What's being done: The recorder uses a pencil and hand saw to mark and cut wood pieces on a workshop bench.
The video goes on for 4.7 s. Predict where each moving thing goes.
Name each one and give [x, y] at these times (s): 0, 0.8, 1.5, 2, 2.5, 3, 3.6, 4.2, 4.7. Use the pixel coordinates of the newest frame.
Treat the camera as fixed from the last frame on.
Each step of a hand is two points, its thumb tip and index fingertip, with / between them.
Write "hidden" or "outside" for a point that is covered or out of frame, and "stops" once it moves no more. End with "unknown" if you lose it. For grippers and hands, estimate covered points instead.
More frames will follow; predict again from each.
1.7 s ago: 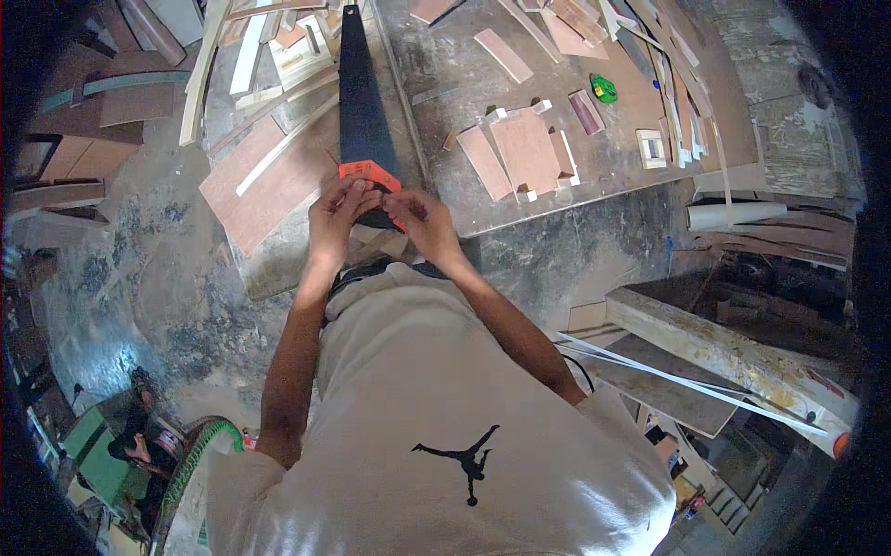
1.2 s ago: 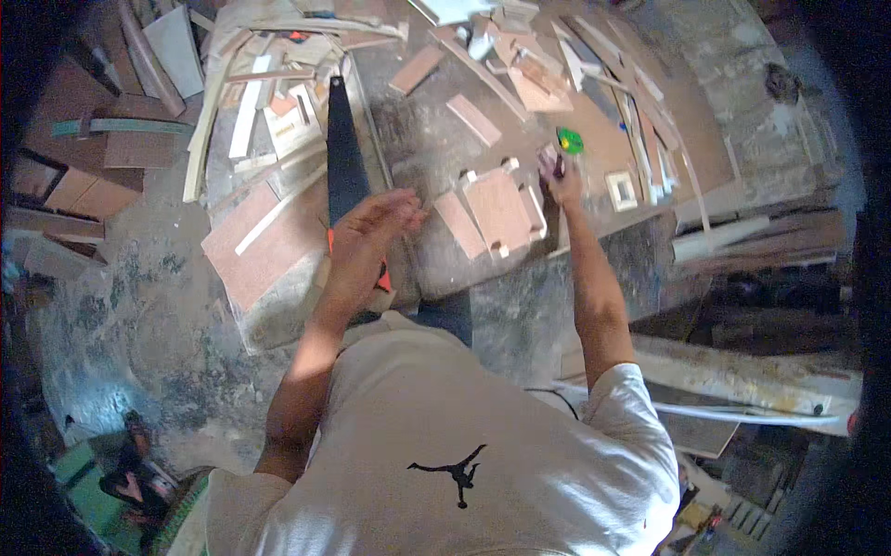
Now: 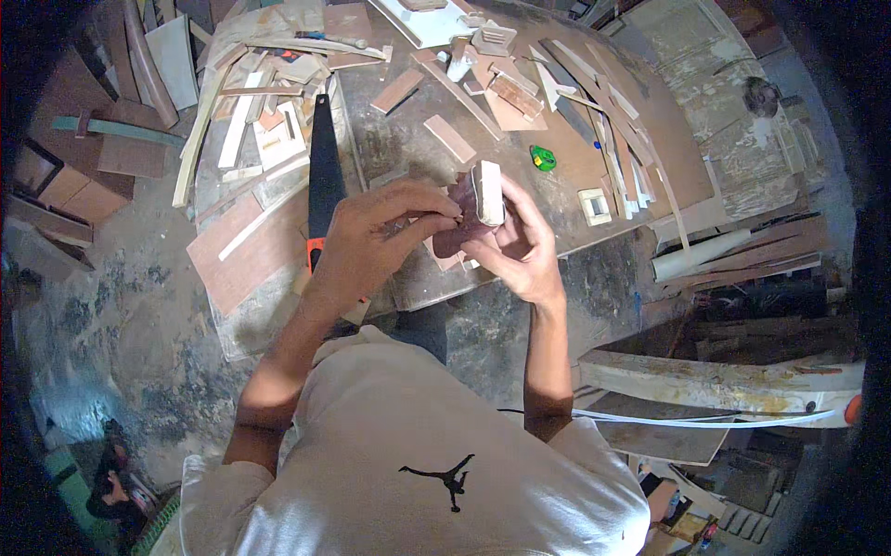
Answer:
sanding block wrapped in maroon sandpaper: [477, 197] [468, 207] [452, 183] [445, 183] [449, 193] [460, 191] [454, 190] [457, 185] [449, 179]
tiny wood piece: [459, 217] [449, 220] [433, 198] [426, 192] [430, 193] [443, 207] [437, 195] stops
left hand: [442, 229]/[450, 212] [436, 227]/[442, 213] [419, 207]/[422, 192] [411, 199]/[414, 185] [410, 198]/[415, 186] [424, 207]/[430, 194] [419, 198]/[421, 186] stops
right hand: [464, 255]/[486, 172] [460, 251]/[482, 174] [446, 227]/[473, 152] [434, 226]/[465, 148] [452, 226]/[465, 151] [444, 226]/[469, 155] [454, 220]/[473, 157] [450, 218]/[471, 157] [448, 213]/[468, 152]

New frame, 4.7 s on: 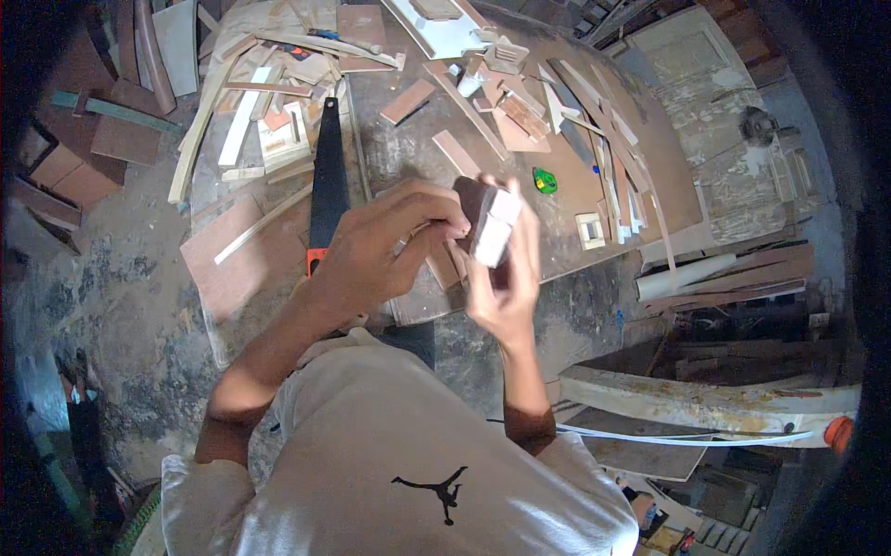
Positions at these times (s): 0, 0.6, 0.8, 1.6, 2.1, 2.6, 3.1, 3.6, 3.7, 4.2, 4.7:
sanding block wrapped in maroon sandpaper: [487, 222] [475, 213] [500, 215] [501, 237] [498, 239] [489, 236] [493, 231] [490, 233] [497, 246] [495, 234] [489, 230]
tiny wood piece: [465, 229] [463, 238] [460, 224] [479, 245] [476, 253] [474, 247] [482, 241] [478, 234] [478, 233] [484, 233] [477, 236]
left hand: [447, 232]/[454, 219] [444, 241]/[453, 227] [444, 236]/[451, 208] [455, 255]/[470, 234] [450, 256]/[463, 242] [450, 244]/[466, 232] [454, 241]/[470, 229] [452, 233]/[467, 219] [449, 233]/[465, 218] [457, 239]/[470, 224] [453, 240]/[465, 227]
right hand: [469, 247]/[498, 190] [454, 242]/[487, 188] [478, 239]/[520, 198] [471, 261]/[532, 204] [480, 275]/[539, 205] [479, 269]/[517, 201] [487, 265]/[518, 195] [480, 271]/[518, 197] [485, 278]/[531, 208] [469, 257]/[525, 195] [465, 257]/[516, 197]

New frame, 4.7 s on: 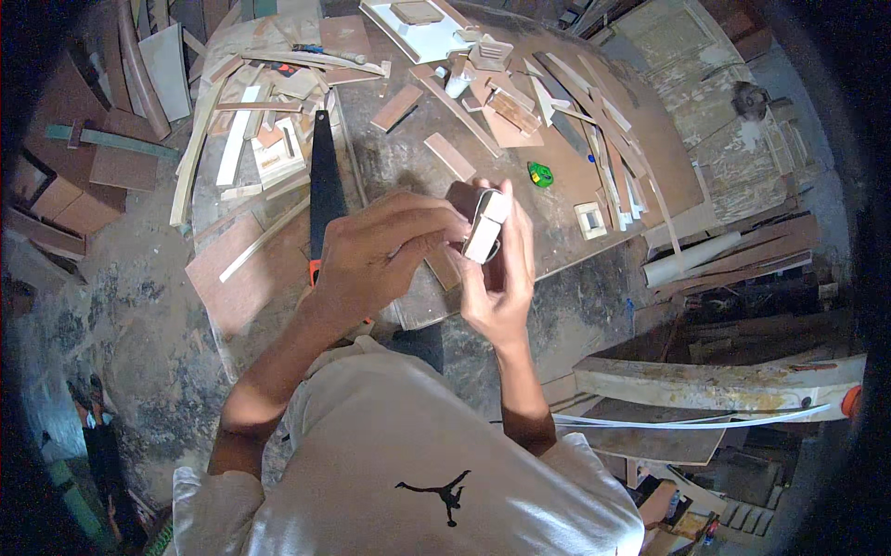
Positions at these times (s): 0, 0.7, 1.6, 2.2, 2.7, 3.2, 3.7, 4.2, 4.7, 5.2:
sanding block wrapped in maroon sandpaper: [480, 224] [482, 232] [463, 224] [481, 223] [491, 229] [496, 235] [491, 238] [493, 244] [506, 245] [502, 236]
tiny wood piece: [466, 231] [462, 224] [444, 207] [456, 205] [468, 211] [480, 227] [478, 231] [482, 236] [496, 244] [493, 231]
left hand: [444, 236]/[454, 223] [440, 229]/[449, 215] [423, 213]/[430, 198] [442, 214]/[449, 193] [451, 222]/[464, 203] [457, 235]/[471, 222] [449, 234]/[467, 220] [451, 239]/[471, 228] [467, 244]/[485, 235] [464, 235]/[480, 223]
right hand: [460, 253]/[504, 189] [457, 257]/[503, 197] [455, 253]/[489, 191] [457, 249]/[516, 194] [466, 252]/[529, 197] [480, 266]/[527, 200] [480, 273]/[516, 204] [478, 269]/[521, 210] [474, 263]/[527, 210] [483, 265]/[530, 206]

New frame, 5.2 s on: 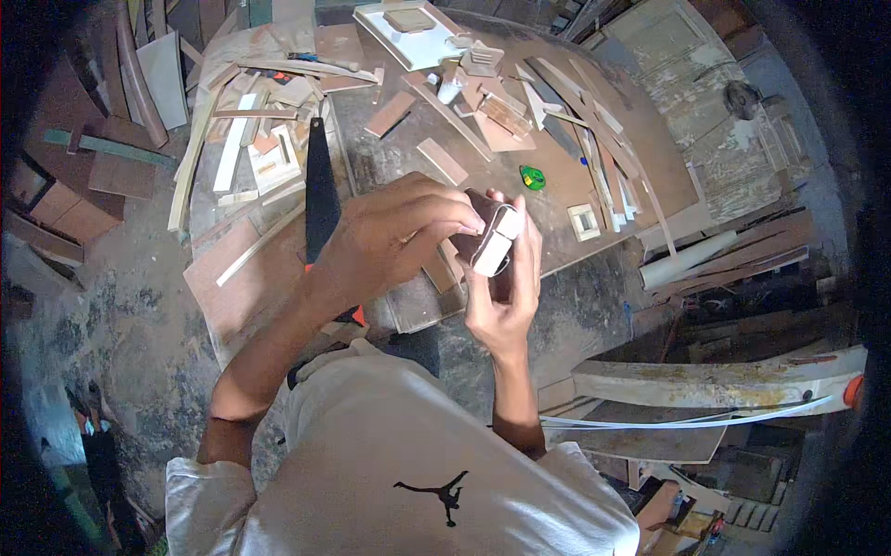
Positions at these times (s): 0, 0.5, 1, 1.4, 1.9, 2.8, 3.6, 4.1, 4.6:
sanding block wrapped in maroon sandpaper: [490, 235] [488, 239] [480, 229] [473, 224] [455, 211] [463, 228] [480, 248] [477, 255] [466, 243]
tiny wood piece: [480, 228] [467, 224] [463, 221] [455, 213] [448, 222] [434, 212] [467, 244] [460, 250] [454, 243]
left hand: [452, 233]/[467, 220] [438, 227]/[454, 216] [440, 224]/[451, 214] [431, 221]/[443, 211] [432, 222]/[440, 213] [422, 223]/[427, 203] [447, 250]/[459, 235] [441, 255]/[453, 243] [432, 247]/[446, 233]
right hand: [473, 264]/[517, 204] [470, 261]/[512, 203] [463, 251]/[497, 193] [463, 248]/[491, 187] [444, 244]/[464, 185] [447, 257]/[491, 200] [459, 280]/[503, 220] [466, 285]/[501, 226] [461, 278]/[489, 215]

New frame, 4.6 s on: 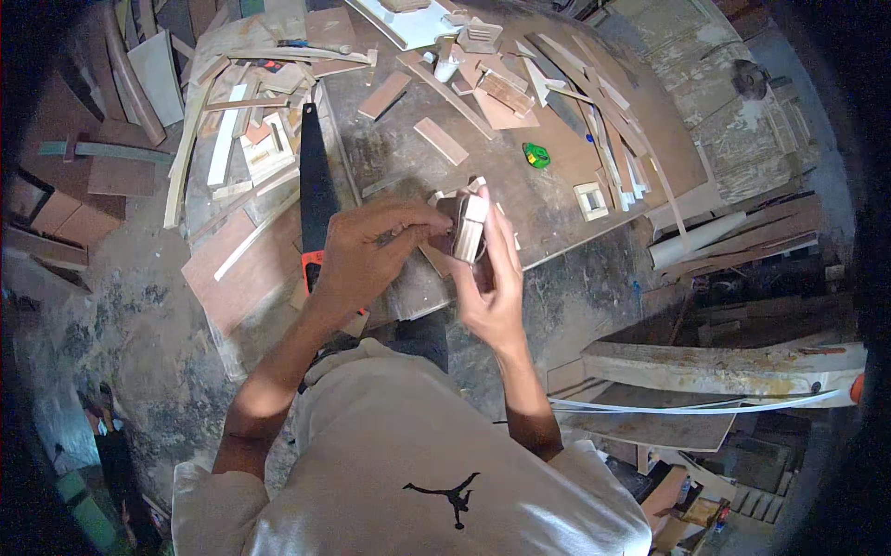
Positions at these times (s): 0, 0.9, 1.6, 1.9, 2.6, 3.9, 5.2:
sanding block wrapped in maroon sandpaper: [462, 227] [555, 184] [540, 205] [540, 205] [540, 205] [540, 205] hidden
tiny wood piece: [448, 228] [424, 137] [427, 174] [432, 211] [421, 283] [425, 280] [437, 296]
short thin plywood strip: hidden hidden hidden hidden [325, 280] [389, 281] [429, 292]
left hand: [425, 232]/[439, 217] [410, 142]/[416, 129] [416, 179]/[421, 167] [423, 218]/[429, 205] [319, 271]/[327, 275] [379, 294]/[384, 275] [425, 297]/[438, 291]
right hand: [458, 265]/[486, 196] [541, 187]/[568, 169] [499, 198]/[503, 185] [445, 234]/[452, 219] [425, 291]/[429, 287] [428, 289]/[432, 288] [432, 305]/[436, 305]

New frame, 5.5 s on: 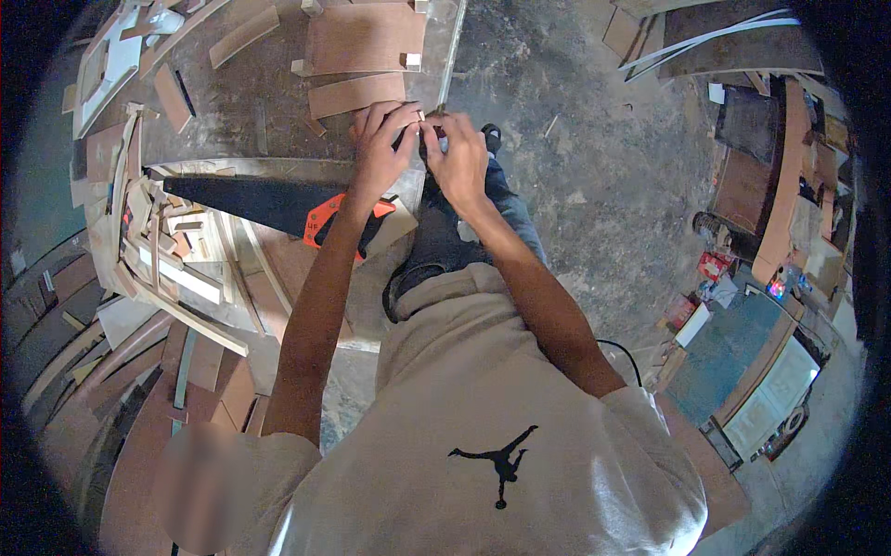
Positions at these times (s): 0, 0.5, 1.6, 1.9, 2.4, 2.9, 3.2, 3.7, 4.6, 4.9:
left hand: [416, 128]/[419, 109] [413, 127]/[414, 107] [419, 126]/[414, 109] [419, 124]/[417, 107] [419, 126]/[416, 111] [419, 124]/[416, 111] [420, 126]/[417, 111] [423, 126]/[422, 106] [440, 136]/[427, 116] [437, 128]/[419, 125]
right hand: [429, 129]/[433, 122] [426, 130]/[430, 118] [431, 128]/[431, 113] [433, 128]/[429, 118] [431, 128]/[429, 116] [431, 127]/[429, 115] [434, 138]/[427, 118] [440, 133]/[428, 113] [463, 111]/[432, 119] [460, 123]/[443, 120]

